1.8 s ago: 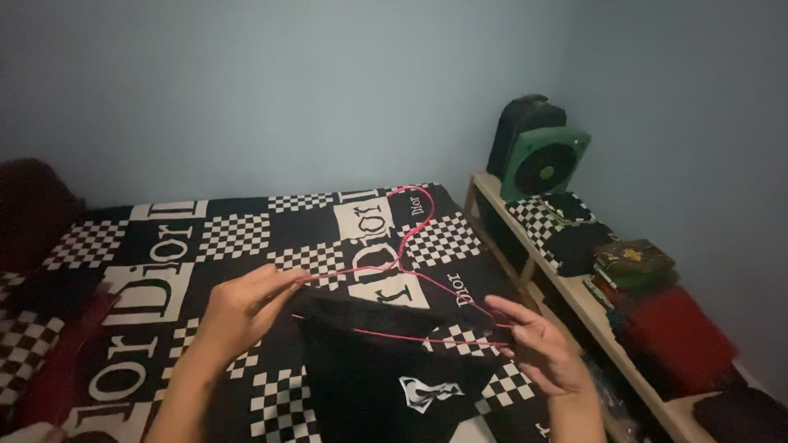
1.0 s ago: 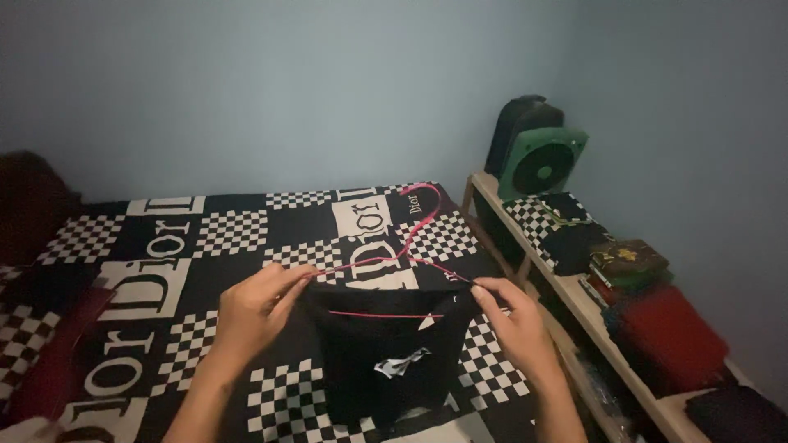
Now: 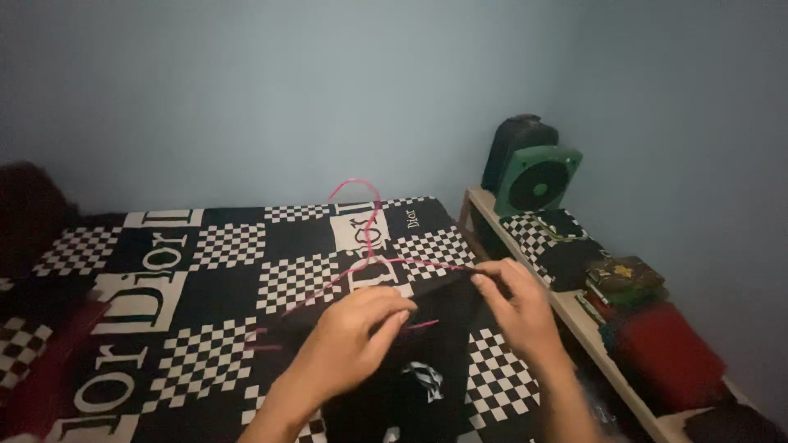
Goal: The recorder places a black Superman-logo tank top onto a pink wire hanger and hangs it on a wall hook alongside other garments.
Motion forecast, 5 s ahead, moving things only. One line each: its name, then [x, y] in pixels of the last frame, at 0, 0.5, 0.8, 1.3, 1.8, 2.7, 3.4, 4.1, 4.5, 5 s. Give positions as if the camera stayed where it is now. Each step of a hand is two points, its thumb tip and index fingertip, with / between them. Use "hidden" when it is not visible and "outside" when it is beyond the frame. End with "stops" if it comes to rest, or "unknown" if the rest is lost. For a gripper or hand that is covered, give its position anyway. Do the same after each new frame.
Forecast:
black Superman-logo tank top: [400, 367] [410, 353] [401, 344] [407, 335] [398, 344] [422, 327] [430, 340] [439, 347] [434, 340] [440, 357]
pink wire hanger: [372, 263] [378, 250] [376, 239] [378, 237] [380, 238] [418, 216] [434, 221] [435, 235] [424, 246] [436, 243]
left hand: [396, 305]/[400, 297] [382, 244]/[379, 259] [384, 236]/[374, 247] [379, 234]/[378, 242] [375, 232]/[380, 236] [363, 269]/[348, 268] [351, 252]/[356, 255] [367, 261]/[370, 247] [378, 272]/[381, 262] [373, 277]/[376, 256]
right hand: [476, 281]/[476, 273] [476, 266]/[498, 256] [457, 262]/[462, 262] [467, 284]/[469, 291] [459, 258]/[457, 250] [497, 241]/[495, 235] [507, 244]/[505, 239] [512, 255]/[508, 249] [503, 263]/[499, 256] [512, 263]/[509, 255]

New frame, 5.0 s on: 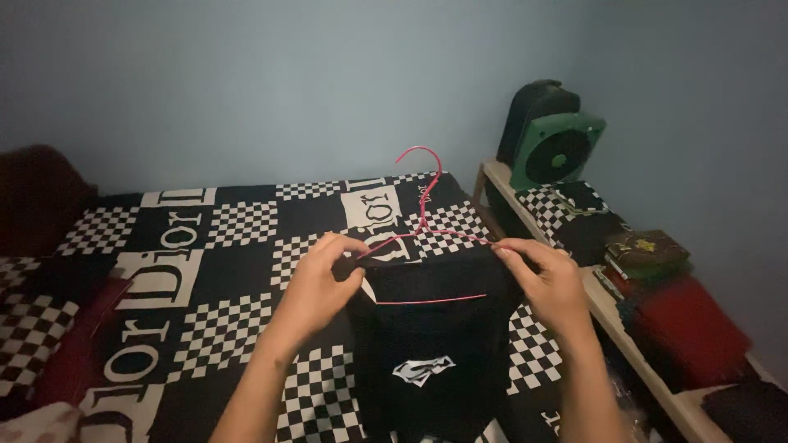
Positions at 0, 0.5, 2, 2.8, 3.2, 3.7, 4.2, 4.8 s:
black Superman-logo tank top: [428, 351] [421, 343] [418, 350] [392, 329] [411, 313] [418, 302] [366, 309] [245, 375]
pink wire hanger: [424, 234] [434, 219] [427, 243] [381, 210] [401, 185] [392, 170] [324, 175] [161, 194]
left hand: [360, 271]/[362, 249] [348, 267]/[340, 265] [342, 262]/[346, 238] [324, 236]/[327, 228] [296, 227]/[303, 214] [301, 226]/[297, 220] [223, 264]/[218, 251] [2, 334]/outside
right hand: [503, 253]/[500, 244] [511, 248]/[507, 240] [506, 258]/[501, 251] [518, 235]/[503, 227] [501, 218]/[497, 210] [493, 187]/[492, 189] [438, 198]/[439, 192] [304, 197]/[307, 194]

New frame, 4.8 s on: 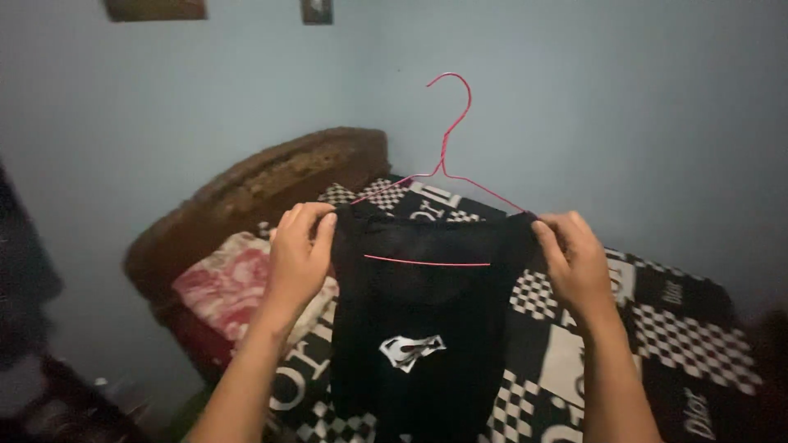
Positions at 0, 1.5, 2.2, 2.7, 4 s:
black Superman-logo tank top: [419, 335] outside outside outside outside
pink wire hanger: [441, 178] outside outside hidden hidden
left hand: [330, 219]/[328, 214] outside outside unknown
right hand: [536, 229]/[538, 228] [98, 180]/[104, 170] outside outside outside

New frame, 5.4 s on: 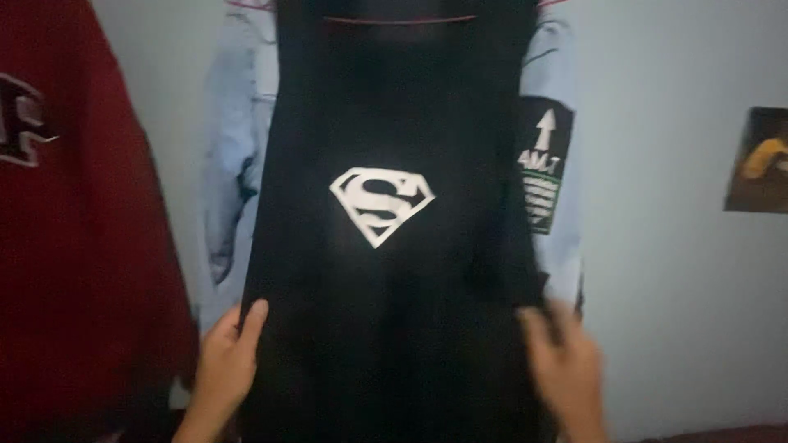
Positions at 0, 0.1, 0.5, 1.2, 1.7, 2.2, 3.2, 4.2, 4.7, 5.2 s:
black Superman-logo tank top: [394, 234] [415, 234] [434, 235] [426, 219] [412, 225] [434, 229] [458, 213] [365, 210] [407, 221] [435, 219]
left hand: [258, 309]/[267, 325] [246, 307]/[257, 325] [284, 369]/[284, 369] [309, 388]/[304, 361] [272, 403]/[260, 377] [366, 322]/[359, 307] [341, 189]/[332, 183] [224, 209]/[197, 164] [397, 277]/[403, 266] [477, 280]/[479, 259]
right hand: [530, 316]/[539, 323] [577, 305]/[578, 310] [562, 373]/[571, 363] [432, 410]/[429, 372] [445, 394]/[452, 372] [390, 278]/[408, 257] [430, 221]/[418, 237] [461, 242]/[488, 221] [558, 240]/[567, 234] [548, 245]/[546, 246]

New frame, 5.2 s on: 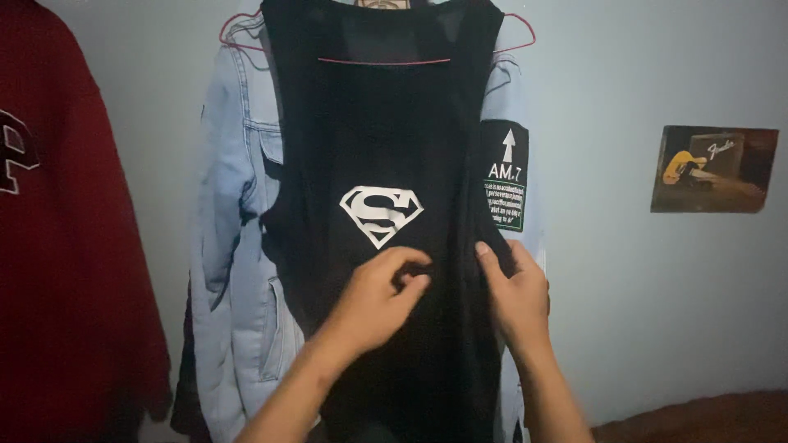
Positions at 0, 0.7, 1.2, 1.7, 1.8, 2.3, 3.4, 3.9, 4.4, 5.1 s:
black Superman-logo tank top: [384, 228] [354, 214] [369, 222] [389, 222] [387, 226] [367, 215] [349, 229] [367, 222] [352, 228] [267, 208]
left hand: [422, 279]/[424, 261] [440, 258]/[430, 265] [392, 260]/[388, 260] [322, 288]/[308, 284] [319, 294]/[313, 294] [300, 300]/[283, 295] [215, 357]/[228, 364] [253, 388]/[261, 391] [221, 423]/[216, 421] [342, 300]/[335, 273]
right hand: [484, 244]/[485, 246] [473, 248]/[474, 231] [460, 258]/[485, 237] [424, 290]/[437, 274] [365, 310]/[377, 294] [328, 324]/[329, 329] [325, 371]/[349, 345] [289, 417]/[301, 369] [341, 394]/[344, 368] [404, 279]/[430, 242]

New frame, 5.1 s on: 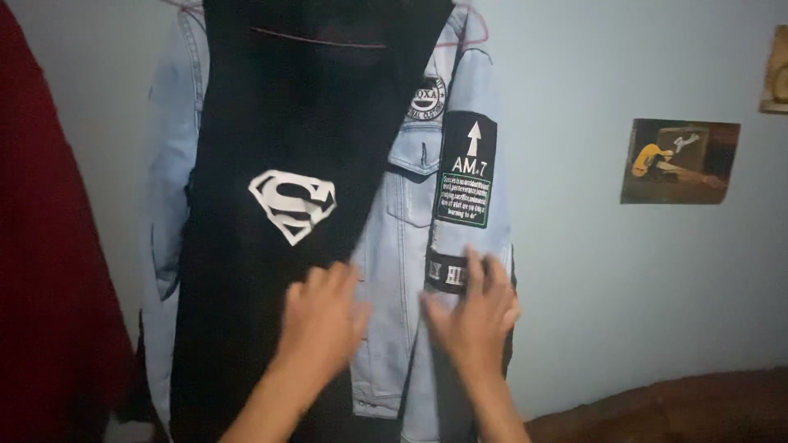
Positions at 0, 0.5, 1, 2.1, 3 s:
black Superman-logo tank top: [289, 215] [258, 205] [235, 199] [395, 205] [418, 209]
pink wire hanger: [320, 37] [320, 37] [320, 37] outside outside
left hand: [371, 320]/[362, 288] [342, 274]/[337, 257] [303, 271]/[275, 262] [321, 102]/[300, 90] [372, 85]/[351, 60]
right hand: [439, 297]/[470, 258] [440, 313]/[451, 268] [382, 390]/[379, 384] [477, 58]/[516, 6] [576, 34]/[577, 36]

